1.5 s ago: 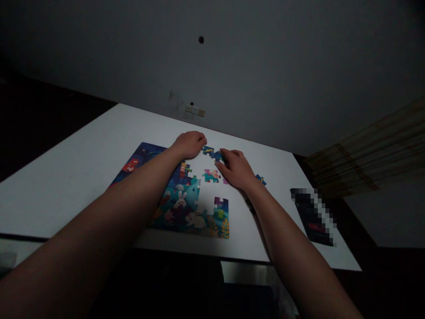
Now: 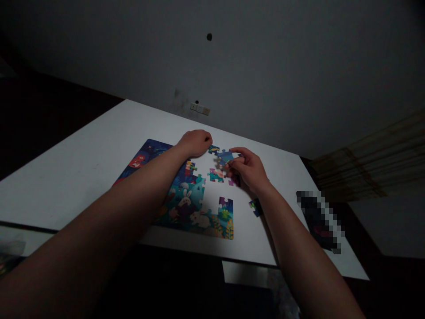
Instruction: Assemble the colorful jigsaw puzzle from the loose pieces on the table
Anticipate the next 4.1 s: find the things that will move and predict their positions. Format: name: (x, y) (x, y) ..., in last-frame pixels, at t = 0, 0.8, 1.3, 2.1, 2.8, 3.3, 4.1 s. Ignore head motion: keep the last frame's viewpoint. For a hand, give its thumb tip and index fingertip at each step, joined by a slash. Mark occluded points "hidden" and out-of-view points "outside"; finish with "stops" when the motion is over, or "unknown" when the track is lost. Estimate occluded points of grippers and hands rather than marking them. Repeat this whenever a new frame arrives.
blue puzzle piece: (225, 159) (222, 161) (219, 165) (219, 167) (220, 175) (219, 169) (228, 164)
pink and teal puzzle piece: (217, 175) (217, 175) (217, 175) (217, 175) (215, 176) (214, 171) (213, 167)
right hand: (228, 164)/(227, 153) (226, 165)/(224, 156) (222, 168)/(224, 160) (223, 167)/(219, 161) (219, 169)/(215, 167) (220, 167)/(218, 162) (226, 168)/(229, 156)

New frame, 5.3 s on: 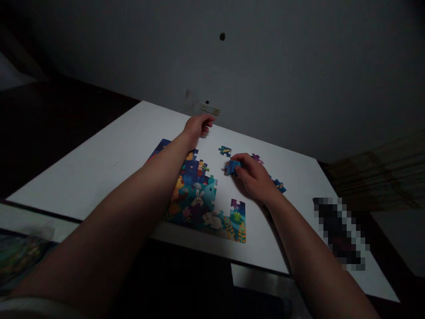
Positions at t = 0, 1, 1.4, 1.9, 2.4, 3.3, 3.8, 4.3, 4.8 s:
blue puzzle piece: (232, 167) (201, 153) (201, 154) (199, 157) (203, 156) stops
blue puzzle piece with yellow streak: (225, 151) hidden hidden hidden (225, 152) (218, 157) (212, 159) stops
left hand: (212, 116)/(212, 121) (185, 107)/(192, 114) (187, 108)/(195, 113) (189, 104)/(196, 113) (195, 105)/(196, 115) (196, 107)/(197, 115) (197, 108)/(198, 117) stops
right hand: (233, 167)/(229, 162) (205, 153)/(204, 150) (207, 154)/(202, 152) (205, 156)/(202, 156) (221, 157)/(221, 151) (215, 157)/(213, 154) (211, 157)/(207, 157) stops

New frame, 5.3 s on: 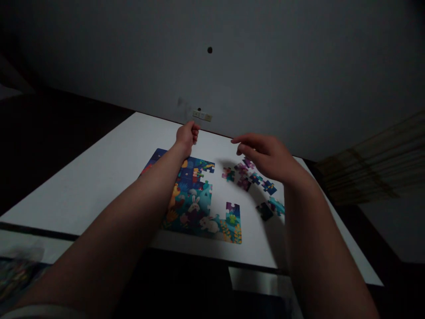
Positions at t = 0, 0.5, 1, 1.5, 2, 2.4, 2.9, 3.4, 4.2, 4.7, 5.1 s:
pink and teal puzzle piece: (229, 174) (228, 174) (227, 174) (224, 174) (207, 174) (205, 176) (218, 184) (218, 192) (229, 188) stops
left hand: (196, 121)/(194, 129) (203, 129)/(202, 134) (205, 129)/(205, 135) (207, 129)/(206, 136) (208, 129)/(207, 137) stops
right hand: (237, 149)/(229, 144) (226, 181)/(224, 172) (227, 181)/(222, 168) (226, 181)/(221, 169) (211, 176)/(210, 167) (207, 178)/(208, 171) (218, 188)/(212, 178) (217, 192)/(215, 186) (237, 172)/(239, 166) (236, 174)/(232, 165) (236, 171)/(233, 164)

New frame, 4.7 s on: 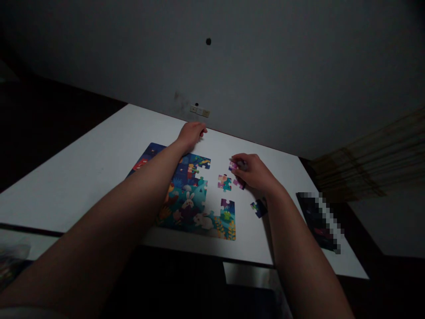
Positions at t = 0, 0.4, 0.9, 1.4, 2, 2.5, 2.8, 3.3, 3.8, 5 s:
pink and purple puzzle piece: (235, 166) (235, 164) (218, 169) (216, 167) (202, 171) (216, 168) stops
dark blue puzzle piece with yellow tip: (264, 184) (264, 184) (264, 184) (264, 184) (264, 184) (264, 184) (264, 184) (265, 183) (266, 181) (228, 161)
right hand: (232, 170)/(229, 161) (232, 167)/(230, 160) (220, 167)/(217, 160) (219, 171)/(215, 161) (207, 172)/(204, 165) (221, 169)/(215, 162) (222, 167)/(218, 160) (261, 155)/(254, 149) (264, 188)/(266, 186) (223, 168)/(226, 160)

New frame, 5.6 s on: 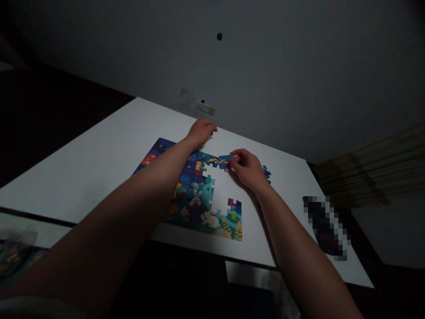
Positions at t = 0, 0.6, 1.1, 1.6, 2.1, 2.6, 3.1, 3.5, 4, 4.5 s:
pink and purple puzzle piece: hidden hidden (243, 163) (246, 165) (244, 164) (227, 176) (220, 176) stops
left hand: (215, 126)/(216, 132) (218, 132)/(217, 137) (218, 139)/(218, 142) stops
right hand: (228, 161)/(229, 156) (224, 161)/(223, 158) (243, 169)/(237, 155) (242, 170)/(237, 157) (238, 165)/(235, 159) (224, 176)/(224, 168) (216, 177)/(226, 171) (221, 181)/(226, 170) (231, 182)/(225, 173) (223, 183)/(226, 172)

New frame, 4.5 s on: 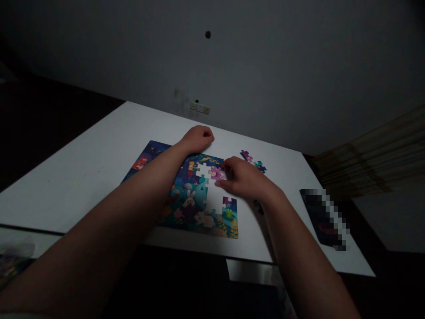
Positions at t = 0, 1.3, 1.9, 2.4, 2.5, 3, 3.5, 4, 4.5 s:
right hand: (217, 182)/(221, 170) (220, 170)/(214, 154) (220, 178)/(218, 171) (221, 178)/(217, 173) (221, 178)/(216, 173) (219, 177)/(217, 178) (246, 156)/(243, 159) (253, 189)/(248, 176) (246, 183)/(240, 171)

